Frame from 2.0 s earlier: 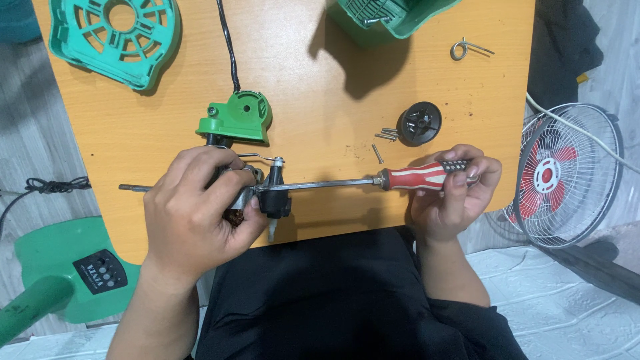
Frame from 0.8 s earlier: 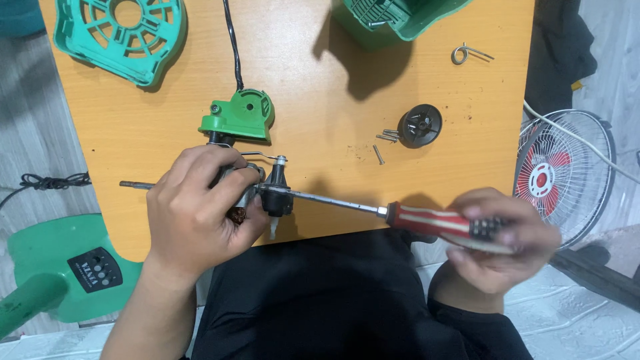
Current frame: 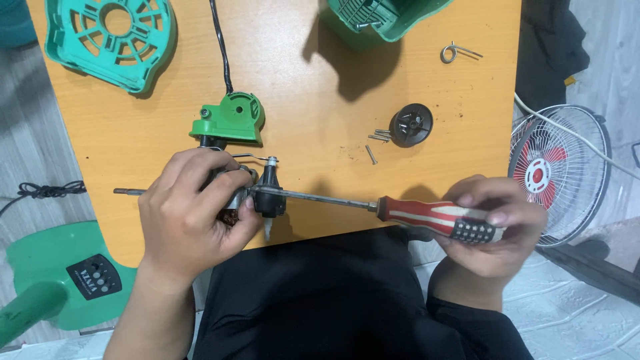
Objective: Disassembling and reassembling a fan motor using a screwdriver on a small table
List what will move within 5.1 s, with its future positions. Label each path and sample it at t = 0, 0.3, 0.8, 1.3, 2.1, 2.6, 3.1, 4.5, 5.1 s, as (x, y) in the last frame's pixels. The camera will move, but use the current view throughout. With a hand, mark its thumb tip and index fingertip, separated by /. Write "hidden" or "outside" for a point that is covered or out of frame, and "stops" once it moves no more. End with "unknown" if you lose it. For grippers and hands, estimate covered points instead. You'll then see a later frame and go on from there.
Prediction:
screwdriver with stars-and-stripes handle: (384, 209) (385, 203) (385, 205) (426, 200) (393, 187) (387, 186) (388, 187) (387, 186) (383, 211)
right hand: (437, 239)/(496, 216) (459, 221)/(490, 184) (436, 236)/(496, 229) (492, 225)/(542, 214) (464, 205)/(499, 191) (455, 202)/(488, 188) (458, 201)/(491, 189) (453, 198)/(486, 186) (461, 238)/(467, 221)

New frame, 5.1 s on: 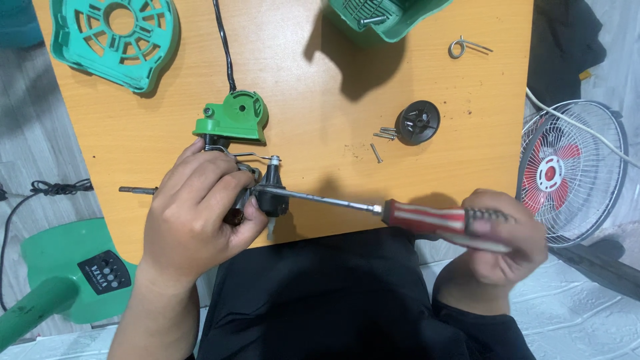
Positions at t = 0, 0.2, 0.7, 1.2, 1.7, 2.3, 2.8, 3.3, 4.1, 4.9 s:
screwdriver with stars-and-stripes handle: (388, 212) (388, 211) (390, 197) (453, 206) (439, 186) (428, 177) (405, 184) (386, 178) (380, 176) (383, 187)
fan motor with black gearbox and green bracket: (233, 185) (233, 186) (233, 186) (235, 189) (239, 188) (243, 188) (246, 187) (234, 182) (227, 185) (225, 185)
left hand: (252, 195)/(250, 180) (251, 197)/(249, 180) (253, 198)/(251, 180) (260, 205)/(258, 192) (276, 197)/(253, 203) (265, 194)/(239, 199) (271, 179)/(246, 191) (258, 205)/(247, 174) (248, 200)/(240, 182) (246, 200)/(240, 182)
right hand: (468, 240)/(474, 223) (448, 247)/(481, 246) (457, 225)/(499, 174) (559, 217)/(565, 189) (531, 170)/(520, 152) (521, 164)/(509, 150) (495, 173)/(483, 154) (468, 168)/(463, 153) (462, 168)/(458, 152) (466, 200)/(480, 179)

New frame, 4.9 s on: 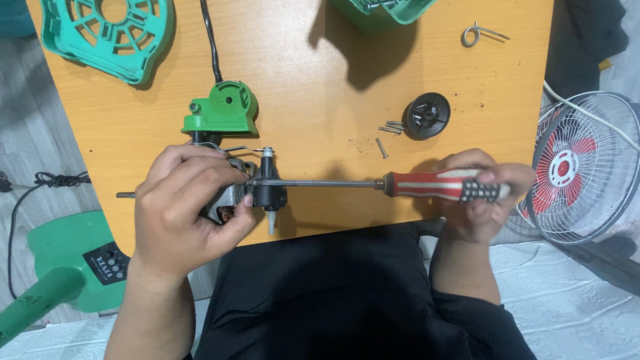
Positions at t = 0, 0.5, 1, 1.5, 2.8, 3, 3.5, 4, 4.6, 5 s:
screwdriver with stars-and-stripes handle: (389, 184) (391, 176) (388, 176) (392, 171) (464, 143) (527, 134) (529, 131) (523, 133) (544, 124) (532, 125)
fan motor with black gearbox and green bracket: (227, 183) (229, 184) (228, 184) (227, 184) (236, 183) (237, 184) (241, 182) (240, 183) (235, 189) (235, 189)
left hand: (248, 198)/(242, 180) (250, 199)/(244, 179) (250, 199)/(244, 179) (250, 198)/(246, 180) (268, 178)/(244, 174) (265, 177)/(252, 177) (261, 200)/(251, 174) (264, 180)/(244, 175) (407, 169)/(403, 165) (424, 133)/(434, 125)
right hand: (476, 200)/(492, 178) (470, 189)/(495, 171) (479, 183)/(472, 152) (456, 184)/(498, 177) (523, 163)/(554, 147) (550, 153)/(567, 135) (547, 149)/(564, 128) (545, 145)/(560, 127) (554, 144)/(538, 112) (547, 142)/(554, 125)

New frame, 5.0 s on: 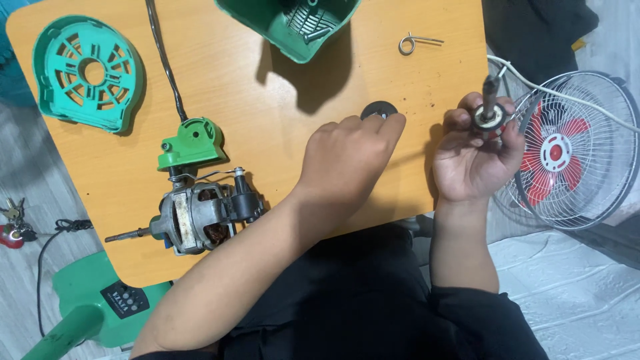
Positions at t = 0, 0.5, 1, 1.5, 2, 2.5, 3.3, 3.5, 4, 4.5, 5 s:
screwdriver with stars-and-stripes handle: (489, 113) (477, 124) (424, 151) (413, 153) (415, 156) (415, 155) (408, 157) (407, 156) (399, 157) (385, 180) (366, 199)
fan motor with black gearbox and green bracket: (198, 210) (205, 203) (202, 209) (184, 212) (136, 224) (159, 219) (150, 228) (156, 230) (179, 215) (171, 215) (137, 222)
left hand: (376, 136)/(382, 127) (262, 240)/(232, 170) (239, 232)/(209, 187) (211, 241)/(181, 186) (102, 279)/(112, 195) (141, 261)/(139, 189) (127, 277)/(125, 204) (160, 273)/(129, 212) (221, 240)/(166, 218) (201, 242)/(152, 196) (132, 268)/(101, 204)
right hand: (507, 128)/(509, 110) (514, 123)/(510, 102) (495, 124)/(485, 107) (484, 127)/(480, 110) (488, 131)/(484, 115) (491, 133)/(486, 117) (488, 135)/(483, 117) (485, 135)/(481, 116) (479, 137)/(478, 120) (458, 165)/(470, 147) (446, 195)/(456, 170)

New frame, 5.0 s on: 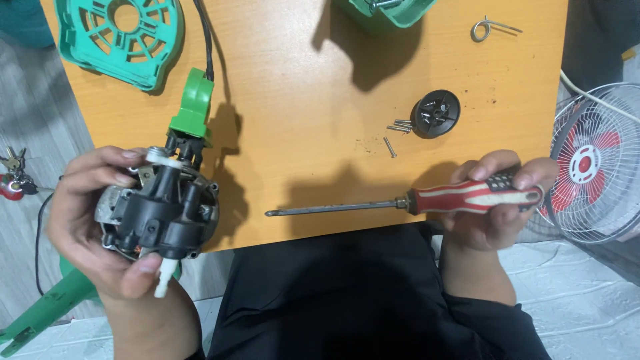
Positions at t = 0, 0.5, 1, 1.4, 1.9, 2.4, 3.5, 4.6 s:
screwdriver with stars-and-stripes handle: (412, 202) (429, 229) (418, 241) (417, 254) (415, 252) (400, 255) (392, 194) (392, 201)
fan motor with black gearbox and green bracket: (163, 202) (201, 226) (208, 224) (210, 221) (214, 215) (215, 208) (235, 192) (224, 190)
left hand: (160, 254)/(126, 179) (219, 284)/(169, 239) (224, 279)/(180, 245) (225, 280)/(181, 240) (236, 278)/(188, 238) (249, 261)/(197, 225) (266, 212)/(239, 172) (259, 218)/(226, 174)
right hand: (508, 208)/(521, 183) (542, 237)/(570, 209) (522, 238)/(513, 272) (519, 332)/(549, 298) (523, 310)/(549, 276) (487, 334)/(542, 285) (465, 209)/(468, 166) (449, 231)/(489, 202)

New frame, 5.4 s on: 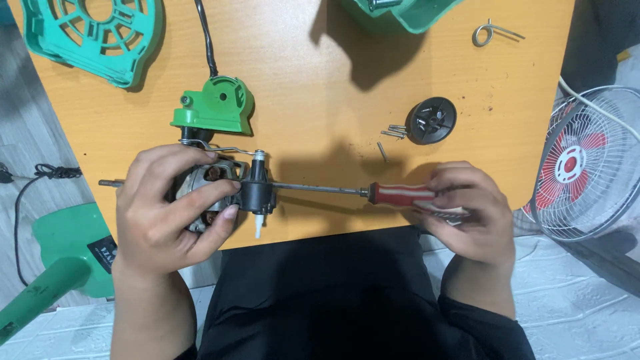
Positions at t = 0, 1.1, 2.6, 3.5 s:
screwdriver with stars-and-stripes handle: (374, 193) (374, 200) (362, 213) (304, 228)
fan motor with black gearbox and green bracket: (212, 185) (226, 189) (195, 189) (195, 180)
left hand: (237, 205)/(234, 185) (246, 213)/(245, 194) (211, 212)/(207, 187) (207, 205)/(203, 181)
right hand: (417, 217)/(442, 198) (431, 228)/(431, 220) (411, 254)/(447, 254) (296, 207)/(285, 185)

